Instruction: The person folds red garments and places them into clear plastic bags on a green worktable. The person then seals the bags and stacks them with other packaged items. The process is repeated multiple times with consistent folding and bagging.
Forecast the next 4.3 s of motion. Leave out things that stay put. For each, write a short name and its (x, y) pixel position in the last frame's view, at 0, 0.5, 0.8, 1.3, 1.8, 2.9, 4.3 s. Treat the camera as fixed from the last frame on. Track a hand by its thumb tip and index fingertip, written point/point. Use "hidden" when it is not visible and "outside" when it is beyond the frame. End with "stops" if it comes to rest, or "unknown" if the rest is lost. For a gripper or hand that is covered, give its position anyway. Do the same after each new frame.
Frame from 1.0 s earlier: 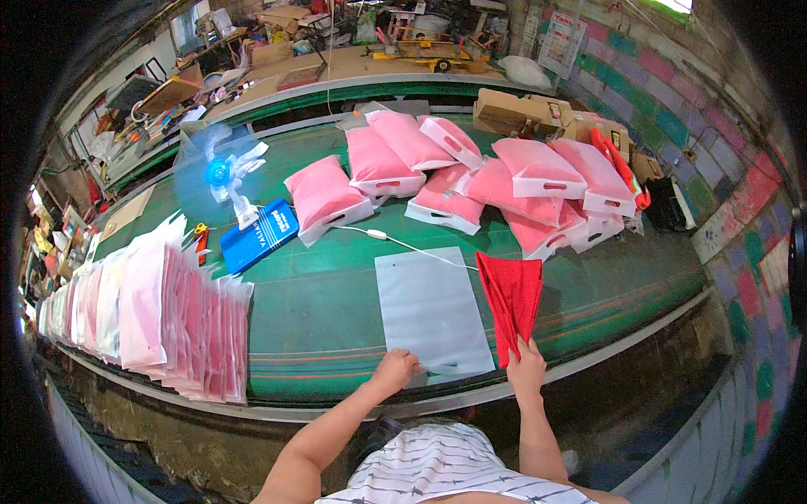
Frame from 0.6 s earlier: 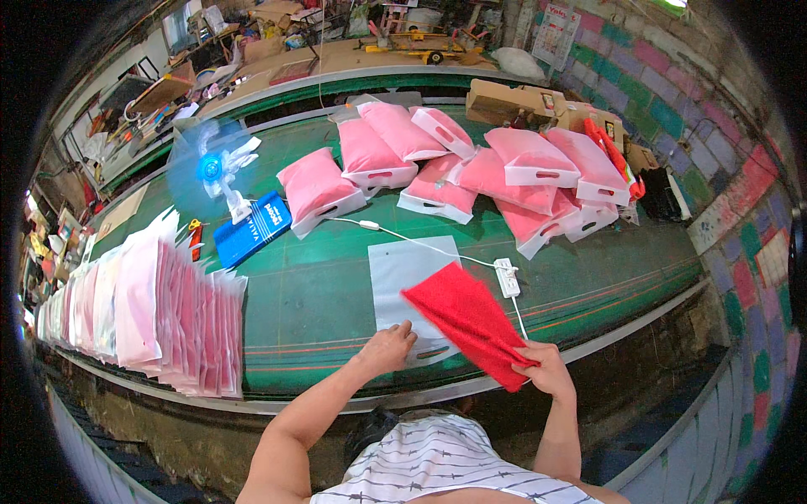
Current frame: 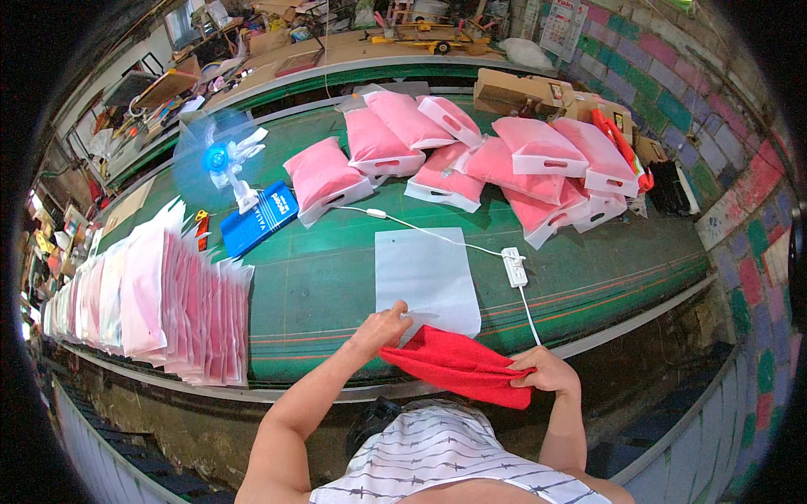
folded red garment: (459, 363) (465, 345) (457, 335) (438, 277) (426, 292) (424, 286) (423, 286)
frosted plastic bag with handle cutout: (426, 285) (409, 274) (418, 273) (437, 275) (431, 304) (429, 298) (426, 296)
left hand: (397, 334)/(403, 321) (392, 343)/(418, 312) (409, 341)/(434, 304) (433, 348)/(458, 306) (403, 343)/(391, 323) (401, 344)/(392, 333) (399, 350)/(399, 339)
right hand: (512, 386)/(504, 369) (504, 371)/(500, 354) (483, 370)/(477, 355) (457, 334)/(460, 326) (430, 352)/(431, 324) (415, 336)/(421, 307) (409, 361)/(407, 356)

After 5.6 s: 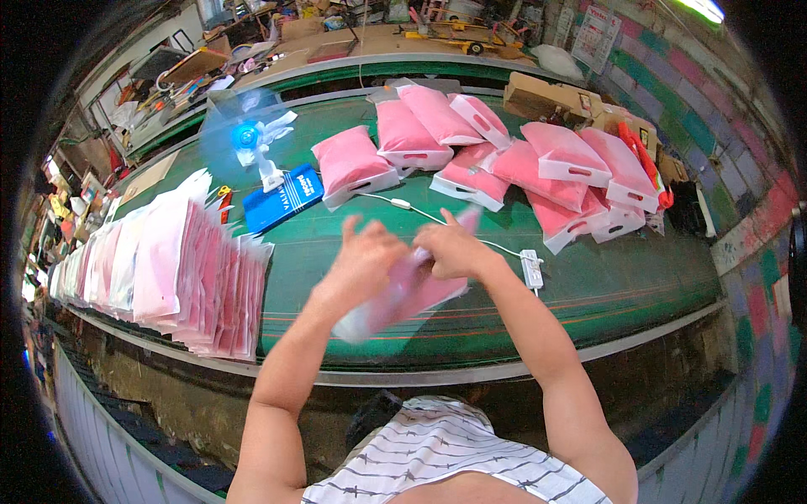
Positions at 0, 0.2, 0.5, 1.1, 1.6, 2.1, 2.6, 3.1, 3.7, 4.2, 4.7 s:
folded red garment: (406, 290) (402, 266) (415, 314) (418, 315) (417, 314) (418, 314) (427, 328) (405, 330) (202, 228) (161, 262) (153, 261)
frosted plastic bag with handle cutout: (403, 283) (396, 252) (414, 304) (417, 305) (416, 303) (418, 303) (425, 320) (402, 325) (202, 221) (161, 257) (153, 256)
left hand: (386, 267)/(404, 251) (378, 219)/(386, 185) (385, 293)/(378, 270) (413, 296)/(402, 274) (413, 320)/(402, 294) (390, 320)/(373, 306) (402, 340)/(405, 314) (371, 358)/(362, 325) (170, 293)/(163, 277) (136, 283)/(134, 275) (142, 303)/(138, 294)
right hand: (431, 264)/(416, 246) (422, 262)/(429, 244) (442, 301)/(455, 286) (419, 293)/(420, 273) (418, 315)/(425, 289) (444, 311)/(458, 288) (464, 328)/(468, 302) (443, 328)/(434, 299) (255, 229)/(258, 186) (183, 244)/(186, 209) (183, 251)/(180, 233)

